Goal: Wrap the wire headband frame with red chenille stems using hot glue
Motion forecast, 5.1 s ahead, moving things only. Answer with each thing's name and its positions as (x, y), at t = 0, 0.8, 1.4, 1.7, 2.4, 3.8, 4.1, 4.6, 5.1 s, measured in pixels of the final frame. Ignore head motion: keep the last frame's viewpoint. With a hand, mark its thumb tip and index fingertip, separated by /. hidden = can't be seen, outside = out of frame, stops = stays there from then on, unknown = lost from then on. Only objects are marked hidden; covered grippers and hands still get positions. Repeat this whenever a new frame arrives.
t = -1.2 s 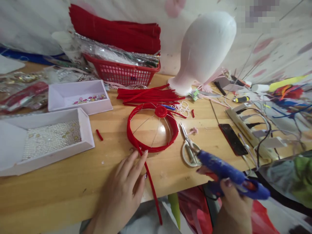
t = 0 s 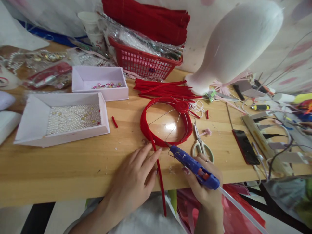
blue hot glue gun: (196, 170) (196, 170) (197, 170) (237, 166) (242, 151) stops
round red-wrapped wire headband frame: (166, 122) (166, 122) (166, 122) (166, 122) (168, 123) (168, 122) (168, 126) (165, 130) (165, 129)
long red chenille stem: (160, 179) (160, 179) (160, 179) (161, 179) (165, 178) (181, 143) (173, 149) (167, 154) (172, 175)
left hand: (151, 168)/(160, 150) (151, 167)/(160, 151) (152, 167)/(160, 152) (151, 167)/(161, 151) (153, 169)/(164, 158) (152, 162)/(159, 141) (146, 158)/(147, 134) (143, 160)/(144, 138) (155, 160)/(164, 147)
right hand: (183, 167)/(188, 173) (183, 168)/(184, 168) (183, 167)/(183, 166) (221, 158)/(212, 157) (225, 185)/(225, 194) (186, 145)/(182, 142) (179, 150)/(173, 149) (172, 158)/(165, 153) (184, 169)/(178, 162)

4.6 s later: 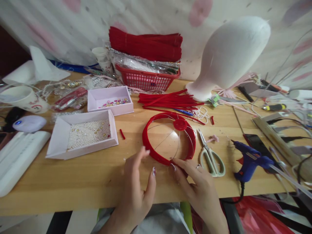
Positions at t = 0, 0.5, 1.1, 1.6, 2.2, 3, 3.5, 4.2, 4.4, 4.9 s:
blue hot glue gun: (251, 159) (251, 159) (254, 158) (240, 168) (207, 192) (205, 190) (209, 192) (251, 155) (253, 162) (253, 162)
long red chenille stem: (172, 164) (178, 186) (181, 182) (180, 180) (180, 181) (180, 183) (180, 183) (179, 183) (181, 183) (173, 179)
left hand: (149, 170)/(148, 149) (161, 169)/(168, 157) stops
right hand: (177, 167)/(170, 162) (190, 179)/(184, 171) (241, 152)/(244, 158) unknown

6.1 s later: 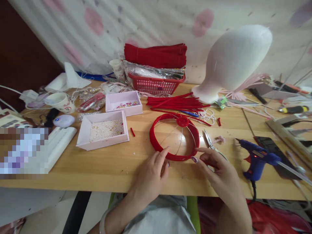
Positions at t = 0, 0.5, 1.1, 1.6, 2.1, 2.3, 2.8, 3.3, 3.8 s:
round red-wrapped wire headband frame: (175, 136) (175, 137) (176, 142) stops
long red chenille stem: (192, 156) (190, 156) (190, 163) (185, 170) (198, 177) (200, 180) (198, 177) (193, 171) (191, 169)
left hand: (164, 164)/(170, 148) (163, 166)/(168, 149) (162, 174)/(161, 151) (159, 172)/(159, 150) (158, 171)/(159, 150) (157, 171)/(160, 151) (150, 167)/(149, 145) (148, 150)/(154, 131) (148, 150)/(150, 132)
right hand: (196, 158)/(195, 151) (195, 156)/(192, 153) (193, 163)/(191, 161) (188, 169)/(184, 166) (188, 173)/(188, 166) (188, 175)/(188, 172) (189, 173)/(187, 172) (190, 171)/(189, 173) (190, 171)/(190, 173)

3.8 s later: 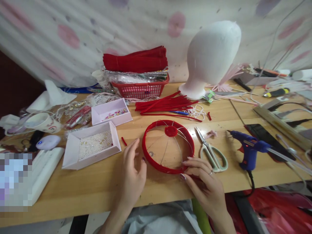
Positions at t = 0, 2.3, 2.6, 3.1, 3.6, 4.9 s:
long red chenille stem: (186, 171) (181, 177) (176, 170) (181, 177) (178, 177) (179, 181)
left hand: (140, 158)/(139, 140) (167, 173)/(170, 162) stops
right hand: (186, 173)/(185, 176) (198, 199)/(202, 184) (173, 167)/(183, 171) (216, 167)/(204, 178) (179, 171)/(181, 173) (186, 199)/(199, 215)

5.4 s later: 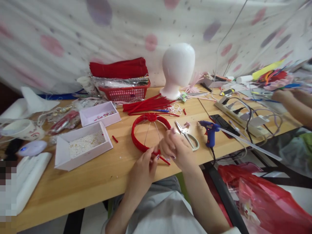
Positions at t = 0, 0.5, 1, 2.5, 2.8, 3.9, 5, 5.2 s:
round red-wrapped wire headband frame: (151, 133) (152, 134) (151, 135) (151, 136) (151, 136) (152, 136) (156, 139) (156, 139)
left hand: (155, 158)/(157, 148) (155, 158)/(158, 148) (155, 158)/(158, 148) (155, 159)/(158, 147) (154, 159)/(158, 148) (154, 157)/(157, 144) (165, 118)/(167, 121) (162, 105)/(161, 109)
right hand: (173, 128)/(173, 147) (162, 157)/(176, 157) (141, 104)/(144, 114) (126, 126)/(139, 117) unknown

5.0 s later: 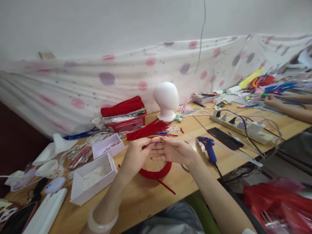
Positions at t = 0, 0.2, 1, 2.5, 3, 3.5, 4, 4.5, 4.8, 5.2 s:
left hand: (154, 142)/(157, 144) (148, 134)/(151, 136) (154, 134)/(156, 142) (156, 134)/(156, 142) (153, 129)/(155, 139) (157, 150)/(156, 152) (152, 141)/(155, 149) (164, 148)/(169, 154) (162, 146)/(166, 152) (159, 140)/(162, 144)
right hand: (161, 138)/(153, 142) (169, 135)/(159, 140) (180, 135)/(161, 135) (190, 133)/(161, 138) (187, 135)/(159, 139) (183, 139)/(156, 140) (186, 137)/(158, 138) (185, 145)/(160, 138) (185, 145)/(161, 138) (182, 152)/(156, 149)

